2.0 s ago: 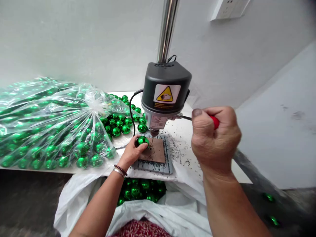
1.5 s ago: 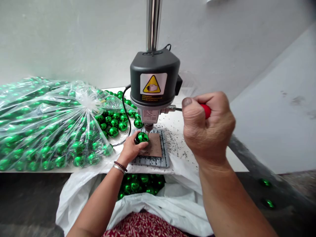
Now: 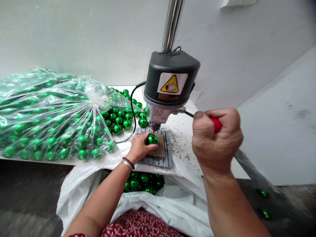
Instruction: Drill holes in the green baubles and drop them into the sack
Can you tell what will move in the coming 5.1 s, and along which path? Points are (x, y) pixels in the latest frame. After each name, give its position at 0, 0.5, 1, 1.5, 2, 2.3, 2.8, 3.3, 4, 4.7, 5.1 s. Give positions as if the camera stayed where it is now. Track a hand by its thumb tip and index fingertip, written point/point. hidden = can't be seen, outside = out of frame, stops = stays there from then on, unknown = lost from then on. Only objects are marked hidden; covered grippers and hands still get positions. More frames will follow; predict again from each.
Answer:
drill press lever with red knob: (214, 124) (202, 139) (225, 96) (224, 104) (224, 105) (223, 106) (224, 105) (225, 105) (218, 69) (219, 70) (226, 97)
shiny green bauble: (153, 141) (153, 141) (148, 148) hidden hidden hidden hidden hidden hidden hidden hidden
shiny green bauble: hidden hidden hidden hidden hidden (139, 135) (146, 138) (149, 139) (147, 137) (153, 141) (153, 141)
left hand: (156, 146)/(153, 135) (156, 146)/(153, 135) (151, 155)/(150, 142) (119, 130)/(119, 126) (125, 135)/(121, 126) (139, 132)/(140, 129) (148, 141)/(146, 132) (151, 144)/(149, 132) (150, 139)/(148, 134) (156, 146)/(154, 134) (156, 147)/(154, 135)
right hand: (199, 113)/(203, 121) (189, 130)/(193, 136) (202, 84)/(208, 96) (199, 94)/(207, 102) (203, 92)/(207, 103) (205, 92)/(207, 103) (207, 91)/(208, 103) (208, 92)/(209, 103) (204, 59)/(215, 74) (203, 60)/(214, 74) (209, 84)/(211, 98)

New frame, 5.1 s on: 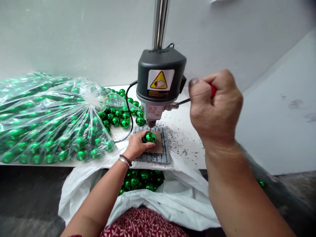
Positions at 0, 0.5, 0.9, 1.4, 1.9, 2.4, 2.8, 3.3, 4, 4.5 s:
drill press lever with red knob: (212, 91) (211, 101) (207, 113) (201, 124) (197, 130) (212, 88) (212, 93) stops
shiny green bauble: (150, 138) (150, 139) (150, 138) (150, 138) (150, 138) (140, 154) hidden hidden hidden hidden
shiny green bauble: (125, 123) (125, 123) (125, 123) (125, 123) (125, 123) (125, 123) (125, 123) (124, 125) (140, 136) (146, 138)
left hand: (154, 145)/(152, 133) (153, 144)/(151, 133) (153, 144)/(150, 133) (153, 143)/(150, 134) (153, 144)/(151, 134) (142, 159)/(142, 143) (125, 127)/(123, 121) (129, 126)/(125, 122) (144, 139)/(141, 130) (148, 143)/(148, 131)
right hand: (195, 79)/(199, 93) (193, 91)/(196, 102) (192, 105)/(191, 112) (190, 115)/(189, 120) (188, 119)/(188, 123) (194, 78)/(198, 91) (192, 84)/(198, 93) (194, 85)/(196, 94) (194, 84)/(199, 93) (197, 82)/(197, 93)

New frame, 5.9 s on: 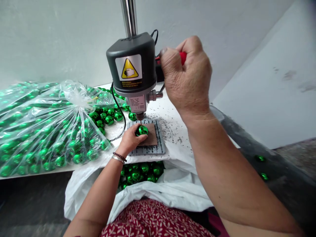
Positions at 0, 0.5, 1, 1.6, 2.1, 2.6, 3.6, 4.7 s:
drill press lever with red knob: (181, 59) (184, 74) (183, 97) (180, 109) (175, 125) (184, 72) (187, 77) (183, 78)
shiny green bauble: (142, 132) (143, 132) (143, 132) (143, 132) (143, 133) (135, 140) hidden hidden
shiny green bauble: (133, 116) (133, 116) (133, 116) (133, 116) (133, 116) (133, 116) hidden (134, 132)
left hand: (145, 135)/(142, 125) (148, 136)/(144, 125) (147, 137)/(145, 126) (147, 137)/(145, 128) (147, 137)/(145, 128) (140, 146)/(140, 136) (137, 117)/(133, 115) (138, 134)/(136, 127)
right hand: (163, 49)/(176, 61) (167, 66)/(175, 78) (169, 91)/(173, 97) (168, 104)/(173, 106) (168, 116)/(171, 118) (168, 67)/(174, 74) (168, 73)/(175, 81) (168, 72)/(173, 79)

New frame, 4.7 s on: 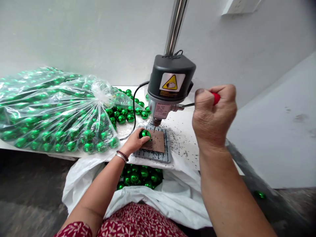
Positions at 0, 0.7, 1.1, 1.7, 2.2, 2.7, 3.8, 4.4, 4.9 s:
drill press lever with red knob: (215, 98) (215, 99) (216, 97) (213, 71) (213, 72) (212, 71) (217, 83) (206, 120) (198, 128)
shiny green bauble: (145, 135) (148, 137) (148, 133) (149, 134) (151, 136) (149, 134) (153, 136) stops
left hand: (149, 137)/(147, 131) (152, 140)/(149, 131) (151, 135)/(147, 126) (152, 139)/(149, 129) (154, 141)/(152, 130) (152, 135)/(147, 130) (157, 142)/(155, 135) stops
right hand: (203, 90)/(204, 97) (205, 89)/(205, 97) (206, 87)/(206, 96) (201, 64)/(208, 75) (202, 63)/(208, 75) (199, 65)/(208, 74) (205, 75)/(208, 85) (197, 112)/(194, 115) (190, 121)/(190, 122)

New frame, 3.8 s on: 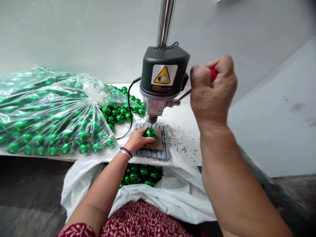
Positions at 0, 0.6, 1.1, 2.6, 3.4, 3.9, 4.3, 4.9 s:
drill press lever with red knob: (212, 74) (201, 115) (194, 124) (208, 88) (211, 92) stops
shiny green bauble: (150, 134) (150, 135) (150, 135) (129, 157) hidden hidden hidden hidden
shiny green bauble: hidden hidden hidden hidden hidden (127, 126) (133, 138) (145, 133)
left hand: (154, 140)/(153, 132) (154, 140)/(153, 132) (154, 141)/(152, 131) (131, 166)/(131, 147) (121, 120)/(123, 117) (130, 127)/(128, 121) (134, 135)/(134, 134) (148, 135)/(144, 129)
right hand: (199, 66)/(203, 77) (192, 107)/(189, 110) (185, 117)/(185, 118) (194, 85)/(198, 87) (191, 88)/(197, 92) (192, 88)/(197, 91) (192, 87)/(197, 91) (194, 86)/(197, 91)

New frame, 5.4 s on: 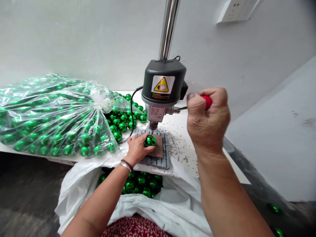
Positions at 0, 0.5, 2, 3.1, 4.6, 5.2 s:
drill press lever with red knob: (206, 102) (204, 115) (191, 138) (210, 95) (207, 98) (208, 97)
shiny green bauble: (132, 125) (132, 125) (132, 125) (131, 126) (139, 137) (144, 139)
left hand: (153, 147)/(150, 136) (154, 146)/(151, 137) (155, 146)/(151, 138) (127, 130)/(130, 123) (139, 135)/(139, 131) (146, 137)/(145, 133)
right hand: (192, 94)/(195, 99) (192, 109)/(194, 113) (183, 130)/(184, 131) (192, 91)/(197, 95) (190, 91)/(196, 97) (193, 89)/(197, 96)

